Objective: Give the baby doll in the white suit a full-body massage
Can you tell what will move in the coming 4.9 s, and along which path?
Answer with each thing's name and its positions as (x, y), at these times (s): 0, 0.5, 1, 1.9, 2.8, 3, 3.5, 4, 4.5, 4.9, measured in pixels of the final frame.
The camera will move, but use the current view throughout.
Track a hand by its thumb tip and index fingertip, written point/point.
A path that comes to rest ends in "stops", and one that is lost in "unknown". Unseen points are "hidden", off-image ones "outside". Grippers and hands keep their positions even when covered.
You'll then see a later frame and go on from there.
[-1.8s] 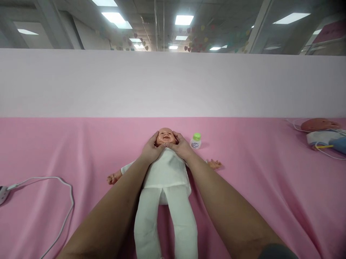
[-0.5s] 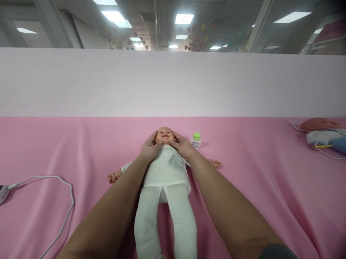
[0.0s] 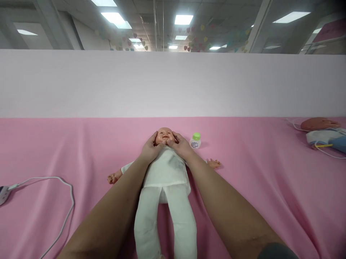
left hand: (164, 141)/(156, 132) (162, 140)/(157, 132) (163, 139)/(157, 132) (158, 138)/(156, 133) (158, 140)/(154, 134) (161, 141)/(153, 135) (161, 143)/(153, 135) (156, 139)/(155, 135) (156, 138)/(154, 135) (149, 132)/(154, 131)
right hand: (167, 140)/(171, 131) (167, 142)/(170, 132) (170, 137)/(170, 132) (173, 134)/(169, 132) (169, 139)/(170, 132) (170, 136)/(169, 132) (166, 144)/(169, 133) (173, 136)/(169, 138) (175, 136)/(172, 135) (192, 130)/(189, 130)

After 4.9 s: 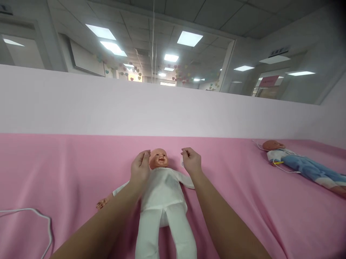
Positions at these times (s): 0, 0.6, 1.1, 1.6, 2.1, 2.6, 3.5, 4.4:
left hand: (147, 154)/(151, 152) (190, 153)/(192, 163) (179, 153)/(183, 161) (132, 161)/(150, 162) (134, 162)/(153, 163) (122, 162)/(144, 160) (132, 163)/(152, 163) (156, 179)/(159, 174)
right hand: (184, 151)/(181, 150) (185, 167)/(184, 153) (185, 161)/(184, 150) (134, 212)/(139, 174) (136, 213)/(140, 174) (135, 235)/(135, 185) (136, 241)/(137, 184) (169, 232)/(153, 214)

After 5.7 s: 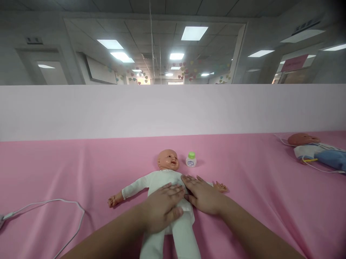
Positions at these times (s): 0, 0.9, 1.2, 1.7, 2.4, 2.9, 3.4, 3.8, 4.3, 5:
left hand: (185, 213)/(189, 193) (161, 177)/(163, 175) (162, 177)/(164, 175) (162, 176)/(163, 177) (187, 208)/(194, 194) (164, 177)/(166, 171) (162, 177)/(166, 176) (161, 177)/(163, 175) unknown
right hand: (185, 197)/(181, 178) (169, 247)/(157, 234) (169, 218)/(162, 207) (183, 186)/(183, 181) (187, 195)/(186, 188) (188, 198)/(186, 188) outside/(151, 217) (180, 189)/(182, 174) (185, 186)/(185, 177) (184, 192)/(183, 180)

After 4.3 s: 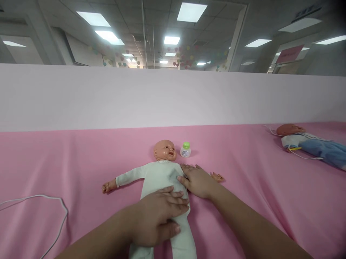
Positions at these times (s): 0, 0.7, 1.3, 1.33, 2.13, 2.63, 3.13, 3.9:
baby doll in white suit: (164, 190) (164, 192) (163, 192) (164, 192) (164, 192) (164, 191) (165, 191) (157, 187)
right hand: (179, 177)/(179, 168) (178, 183)/(177, 171) (159, 226)/(149, 193) (160, 214)/(152, 186) (204, 182)/(201, 179) (204, 171)/(207, 168) (204, 159)/(203, 160) (196, 160)/(197, 163)

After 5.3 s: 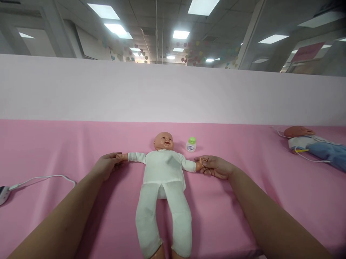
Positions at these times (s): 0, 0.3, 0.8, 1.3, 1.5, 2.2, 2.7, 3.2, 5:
left hand: (125, 158)/(124, 154) (126, 157)/(125, 156) (124, 159)/(124, 155) (126, 155)/(123, 159) (126, 157)/(125, 156) (124, 155)/(124, 158) (127, 158)/(126, 156) (126, 156)/(125, 158) (126, 157)/(120, 163)
right hand: (200, 162)/(196, 161) (198, 164)/(196, 164) (200, 157)/(199, 159) (199, 156)/(200, 161) (199, 153)/(198, 157) (200, 154)/(201, 159) (204, 160)/(200, 156) (202, 152)/(205, 158) (203, 158)/(202, 155)

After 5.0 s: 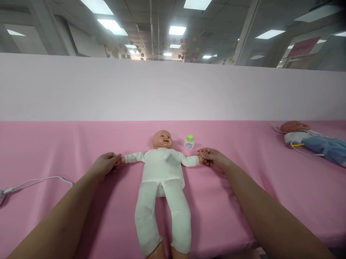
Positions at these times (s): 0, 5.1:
left hand: (123, 157)/(117, 163) (182, 197)/(178, 197)

